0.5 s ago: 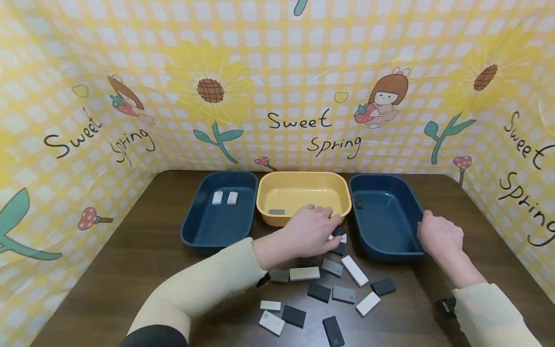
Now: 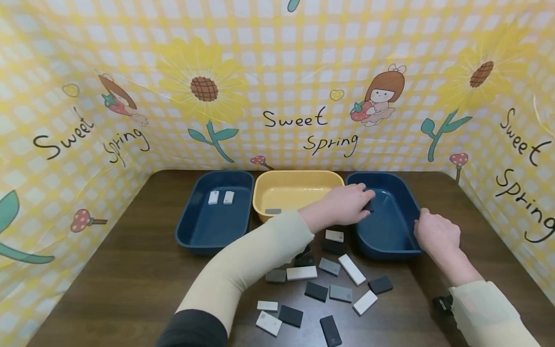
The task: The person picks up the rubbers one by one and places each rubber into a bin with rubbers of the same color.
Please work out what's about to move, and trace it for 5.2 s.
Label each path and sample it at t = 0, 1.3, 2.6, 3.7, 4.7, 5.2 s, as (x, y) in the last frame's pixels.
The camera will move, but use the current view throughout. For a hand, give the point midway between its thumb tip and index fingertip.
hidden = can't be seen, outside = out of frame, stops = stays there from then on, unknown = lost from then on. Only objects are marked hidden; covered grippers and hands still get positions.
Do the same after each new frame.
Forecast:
left hand: (361, 205) (372, 212) (371, 202) (349, 168) (281, 233) (281, 240)

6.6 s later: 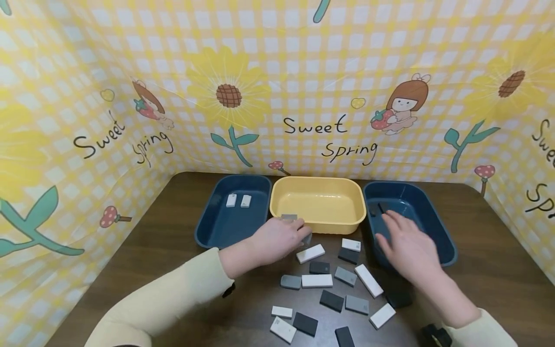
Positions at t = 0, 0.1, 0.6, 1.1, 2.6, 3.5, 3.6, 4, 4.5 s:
gray rubber: (306, 238) (308, 228) (302, 194) (295, 202) hidden (289, 206) stops
left hand: (296, 236) (298, 229) (292, 198) (284, 202) (290, 206) (302, 252) (303, 252) (304, 251) (301, 245)
right hand: (370, 225) (358, 229) (344, 234) stops

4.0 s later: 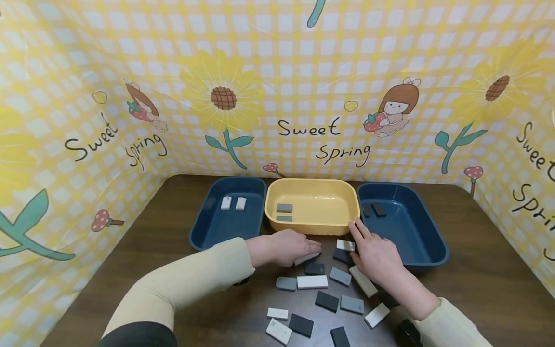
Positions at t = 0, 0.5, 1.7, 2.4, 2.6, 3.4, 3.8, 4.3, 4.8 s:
long white rubber: (306, 257) (304, 251) (246, 206) (252, 199) (252, 201) stops
left hand: (300, 253) (296, 246) (240, 206) (245, 198) (245, 201) (248, 207) (247, 207) (247, 197) (241, 195)
right hand: (339, 237) (339, 237) (304, 243) (249, 258) stops

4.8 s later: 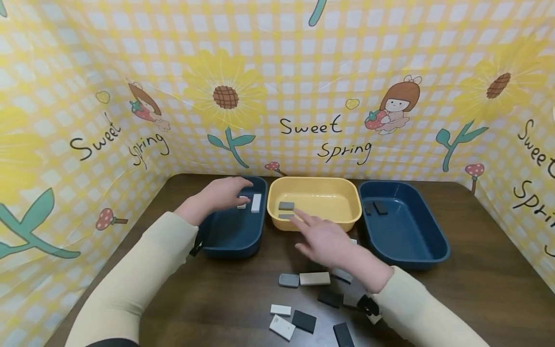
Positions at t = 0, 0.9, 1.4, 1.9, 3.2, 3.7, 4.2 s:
rounded gray rubber: (289, 280) (289, 280) (290, 281) (292, 281) (299, 211) (296, 189) (293, 194)
left hand: (243, 193) (283, 264) (284, 282) (281, 280) (290, 212) (286, 191) (284, 194)
right hand: (282, 232) (329, 233) (331, 235) unknown

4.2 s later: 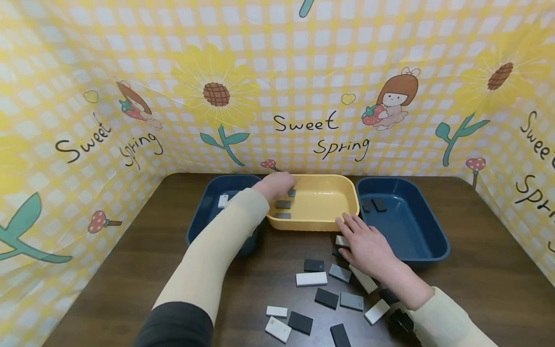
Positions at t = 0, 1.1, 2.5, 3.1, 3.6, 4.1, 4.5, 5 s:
black rubber: (314, 265) (314, 265) (314, 265) (314, 265) (312, 264) (316, 264) (317, 262) (339, 253)
left hand: (280, 193) (276, 192) (269, 228) stops

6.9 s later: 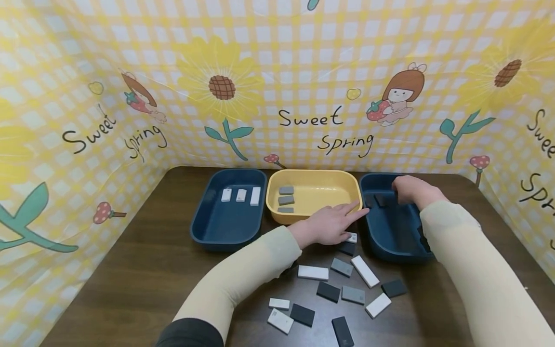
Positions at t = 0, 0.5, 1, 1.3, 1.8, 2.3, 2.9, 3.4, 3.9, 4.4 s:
black rubber: (394, 288) (394, 288) (394, 288) (394, 288) (394, 288) (394, 288) (388, 285) (394, 290) (396, 292) (406, 278)

